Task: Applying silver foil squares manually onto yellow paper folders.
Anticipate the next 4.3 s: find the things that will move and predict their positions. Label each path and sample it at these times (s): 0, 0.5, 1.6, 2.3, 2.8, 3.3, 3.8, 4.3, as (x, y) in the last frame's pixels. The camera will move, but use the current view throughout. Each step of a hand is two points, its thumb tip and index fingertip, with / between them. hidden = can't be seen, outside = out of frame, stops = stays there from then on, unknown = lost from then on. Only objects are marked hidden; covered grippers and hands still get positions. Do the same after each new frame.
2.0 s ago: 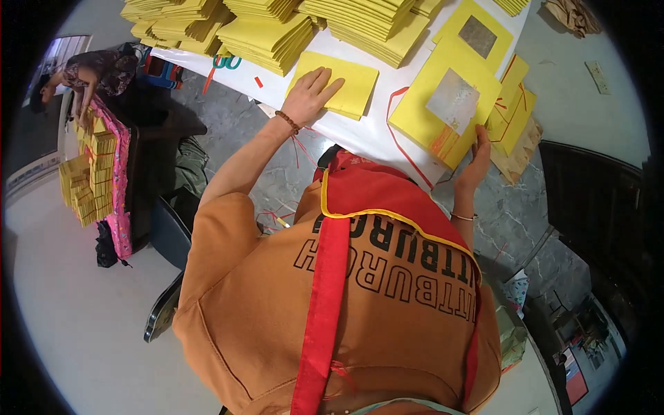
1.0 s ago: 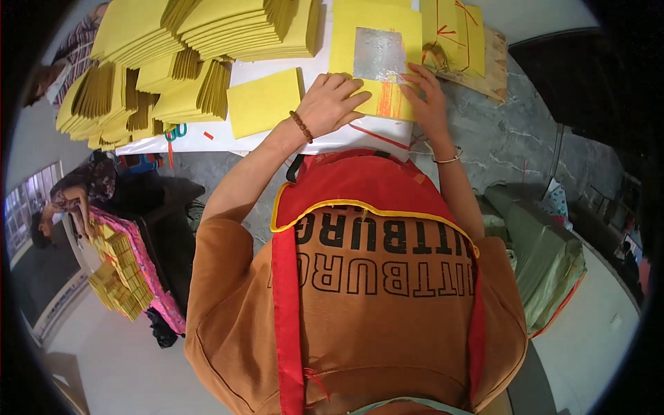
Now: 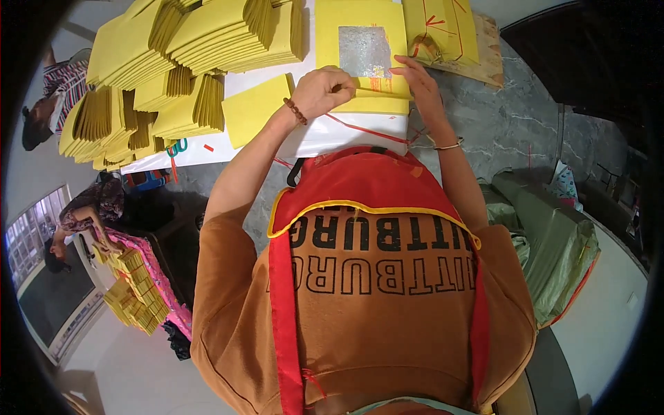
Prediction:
left hand: (350, 91)/(349, 92) (345, 76)/(345, 82) (351, 118)/(372, 95) (352, 97)/(352, 90) (353, 103)/(351, 92) (353, 115)/(364, 90) (357, 99)/(357, 88) (333, 95)/(338, 63)
right hand: (404, 72)/(392, 72) (393, 88)/(390, 73) (396, 82)/(393, 74) (406, 76)/(395, 71) (406, 72)/(396, 67) (406, 73)/(396, 69) (409, 72)/(399, 58) (397, 80)/(396, 66)

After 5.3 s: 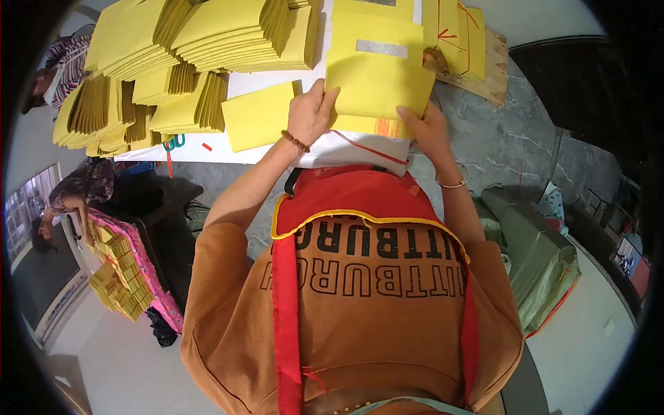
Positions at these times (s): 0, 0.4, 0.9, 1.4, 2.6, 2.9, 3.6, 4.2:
yellow paper sheets with silver foil square: (378, 85) (372, 85) (374, 83) (372, 83) (356, 87) (258, 109) (261, 114) (256, 114)
left hand: (336, 90)/(324, 98) (335, 84)/(329, 77) (372, 92)/(366, 60) (385, 112)/(389, 76) (356, 109)/(371, 78) (261, 127)/(266, 101) (285, 140)/(272, 111) (362, 129)/(366, 114)
right hand: (399, 111)/(401, 97) (398, 103)/(410, 80) (397, 101)/(409, 80) (382, 114)/(400, 86) (454, 77)/(438, 62) (424, 84)/(420, 72) (407, 99)/(406, 88) (400, 104)/(399, 94)

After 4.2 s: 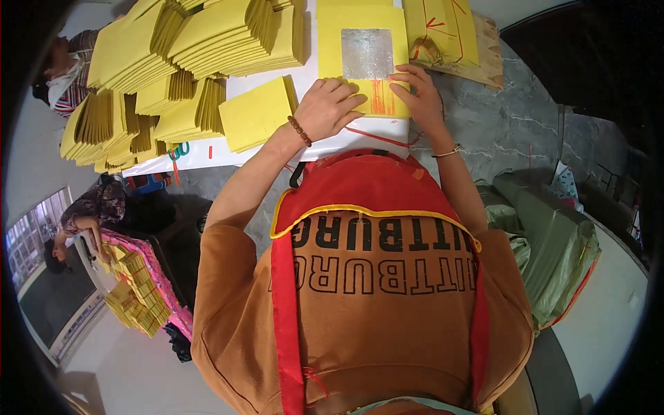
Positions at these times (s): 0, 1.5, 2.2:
left hand: (359, 115)/(361, 100) (331, 91)/(346, 71) (334, 65)/(320, 76)
right hand: (394, 87)/(392, 78) (397, 91)/(394, 78) (397, 83)/(400, 62)

